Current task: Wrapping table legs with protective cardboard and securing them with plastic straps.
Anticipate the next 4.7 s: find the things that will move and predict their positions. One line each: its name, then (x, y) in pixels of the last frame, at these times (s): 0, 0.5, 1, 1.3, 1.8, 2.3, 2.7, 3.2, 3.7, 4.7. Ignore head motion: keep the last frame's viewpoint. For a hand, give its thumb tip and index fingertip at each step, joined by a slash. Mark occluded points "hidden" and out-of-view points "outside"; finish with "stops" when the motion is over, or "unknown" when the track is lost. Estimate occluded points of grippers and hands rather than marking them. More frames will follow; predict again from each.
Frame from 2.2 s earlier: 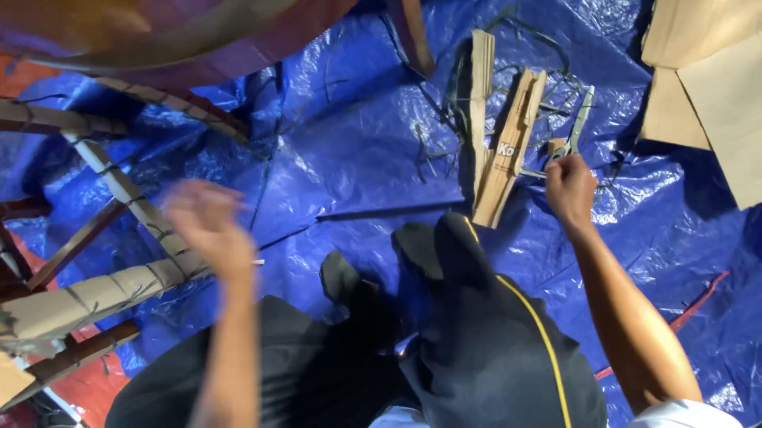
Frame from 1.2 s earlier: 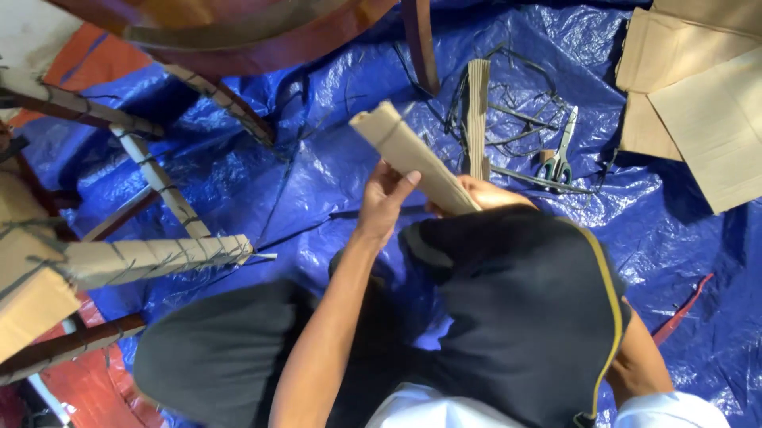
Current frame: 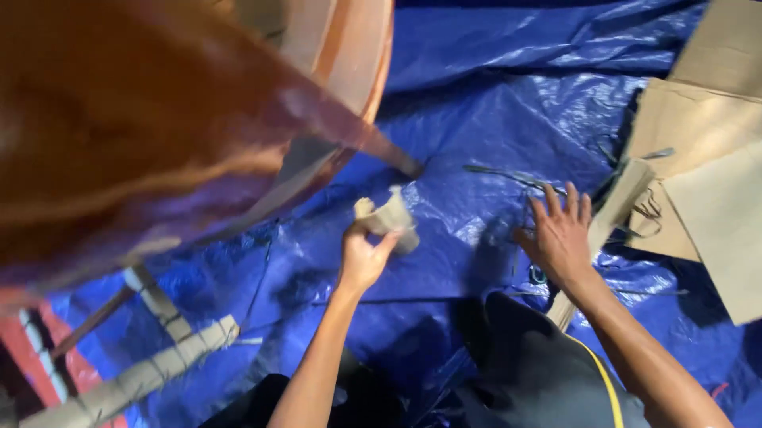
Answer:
curled cardboard sleeve: (388, 219) (383, 143) (374, 132) (376, 125) (359, 125) (357, 123) (359, 127) (375, 130) stops
long dark plastic strap: hidden hidden hidden hidden hidden hidden hidden (528, 182) (537, 177) (472, 173)
left hand: (398, 229)/(389, 217) (393, 156)/(383, 149) (384, 137)/(364, 137) (384, 132)/(362, 132) (379, 139)/(353, 129) (373, 123)/(353, 116) (376, 125)/(354, 117) (380, 123)/(353, 106) (383, 122)/(360, 113) (384, 121)/(358, 106)
right hand: (515, 229)/(528, 192) (404, 157)/(411, 146) (396, 135)/(398, 126) (392, 142)/(395, 115) (364, 149)/(365, 113) (372, 160)/(381, 133) (375, 162)/(384, 138) (455, 191)/(460, 177) (544, 185)/(549, 189) (486, 179)/(490, 169)

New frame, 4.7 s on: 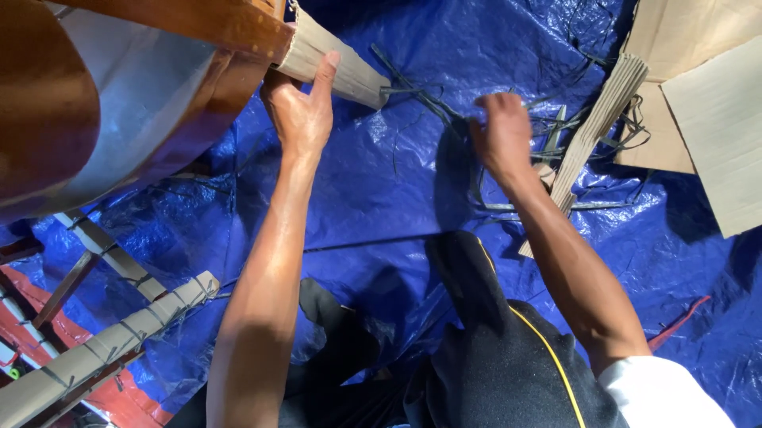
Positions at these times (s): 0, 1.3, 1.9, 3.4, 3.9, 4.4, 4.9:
curled cardboard sleeve: (335, 67) (333, 74) (334, 69) (336, 69) (308, 60) (309, 56) (314, 52)
long corrugated cardboard strip: (583, 145) (525, 203) (584, 146) stops
short dark plastic strap: hidden hidden hidden (447, 56) (397, 63) (349, 70) (301, 77)
long dark plastic strap: (458, 113) (599, 112) (563, 131) hidden hidden hidden hidden
left hand: (336, 57)/(301, 38) (337, 66)/(302, 43) (332, 60)/(297, 40) (336, 59)/(305, 46) (298, 63)/(321, 52) (283, 69)/(280, 55) (289, 86)/(287, 80)
right hand: (475, 120)/(480, 107) outside/(741, 98) (516, 154)/(519, 152) (453, 39)/(448, 34) (309, 76)/(289, 29) (297, 88)/(295, 45) (297, 85)/(333, 45)

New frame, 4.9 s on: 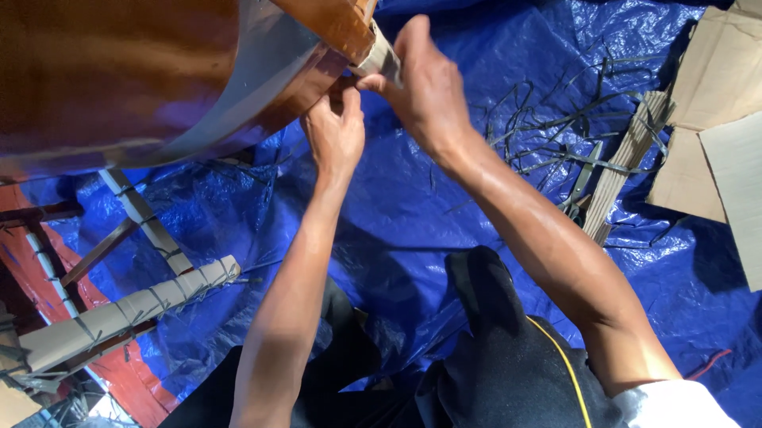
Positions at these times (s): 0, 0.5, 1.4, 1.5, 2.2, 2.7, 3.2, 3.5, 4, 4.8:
curled cardboard sleeve: (380, 58) (373, 73) (356, 79) (358, 78) (360, 76) (357, 69) stops
short dark plastic strap: (363, 78) (375, 90) (373, 112) (373, 110) (370, 90) (373, 88) (378, 91) (376, 90) (378, 87) (393, 78)
left hand: (349, 86)/(346, 81) (360, 85)/(364, 84) (378, 122)/(375, 126) (360, 118)/(365, 120) (365, 100)/(369, 91) (374, 102)/(387, 104) (380, 97)/(384, 100) (375, 99)/(384, 96) (377, 100)/(376, 85) (363, 85)/(358, 76)
right hand: (362, 85)/(402, 54) (404, 103)/(388, 84) (383, 117)/(364, 97) (382, 118)/(366, 100) (387, 116)/(372, 98) (387, 119)/(381, 105) (386, 111)/(389, 106) (388, 109)/(392, 104) (387, 106)/(394, 103) (426, 63)/(431, 63)

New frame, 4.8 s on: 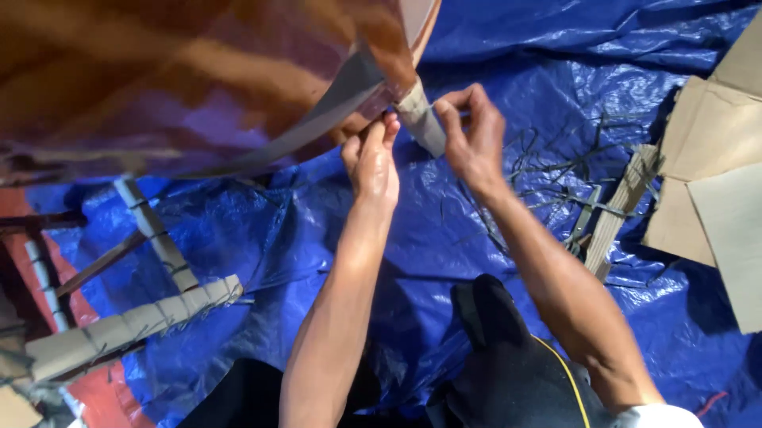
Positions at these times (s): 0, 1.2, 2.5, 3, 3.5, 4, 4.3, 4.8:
left hand: (384, 116)/(380, 107) (406, 107)/(408, 113) (402, 108)/(406, 110) (399, 110)/(404, 110) (407, 114)/(403, 101) (399, 108)/(398, 105) (406, 108)/(406, 110) (395, 105)/(396, 103)
right hand: (447, 100)/(451, 101) (419, 121)/(417, 128) (408, 120)/(412, 107) (412, 113)/(412, 109) (417, 108)/(416, 109) (421, 108)/(418, 111) (421, 124)/(418, 128) (412, 107)/(413, 115)

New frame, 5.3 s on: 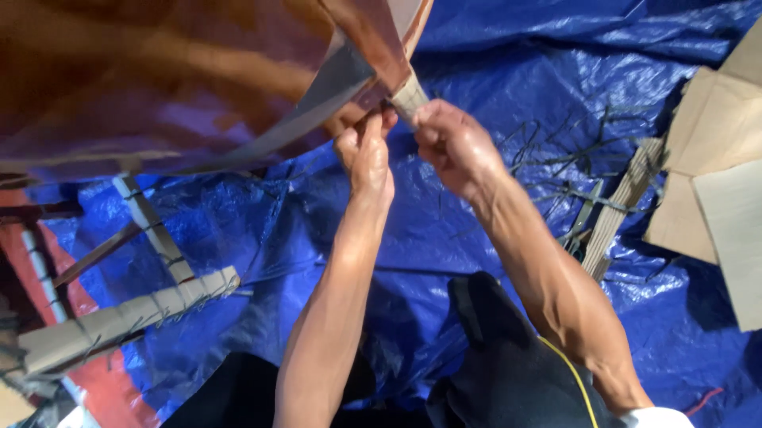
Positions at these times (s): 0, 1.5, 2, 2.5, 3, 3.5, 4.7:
left hand: (377, 98)/(372, 93) (405, 101)/(410, 106) (402, 109)/(404, 113) (401, 110)/(394, 99) (405, 105)/(401, 95) (402, 106)/(403, 98) (401, 110)/(409, 115)
right hand: (420, 109)/(420, 115) (410, 117)/(406, 126) (416, 111)/(412, 113) stops

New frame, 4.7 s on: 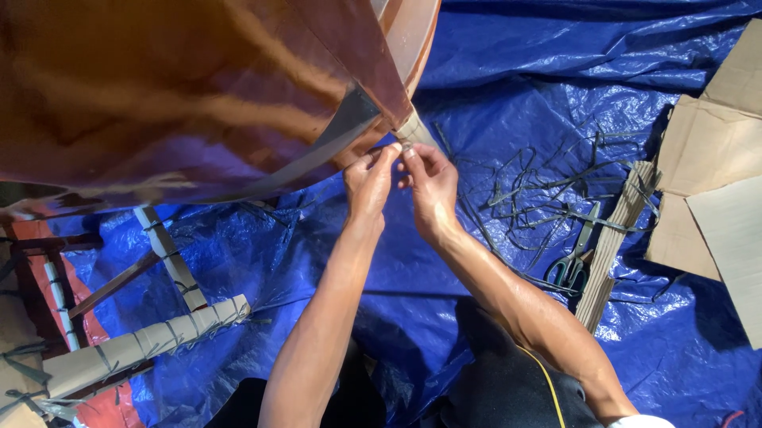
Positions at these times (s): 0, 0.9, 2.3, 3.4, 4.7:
long corrugated cardboard strip: (611, 243) (611, 243) (611, 243) (530, 249) (613, 221)
gray-green plastic strap: hidden hidden (502, 195) (369, 243) (394, 242)
left hand: (394, 144)/(401, 148) (392, 141)/(385, 135) (375, 266)/(374, 260) (296, 236)/(309, 233) (373, 261)/(379, 256)
right hand: (407, 150)/(404, 147) (415, 144)/(411, 148) (542, 196)/(551, 180) (544, 264)/(555, 256) (528, 289)/(532, 286)

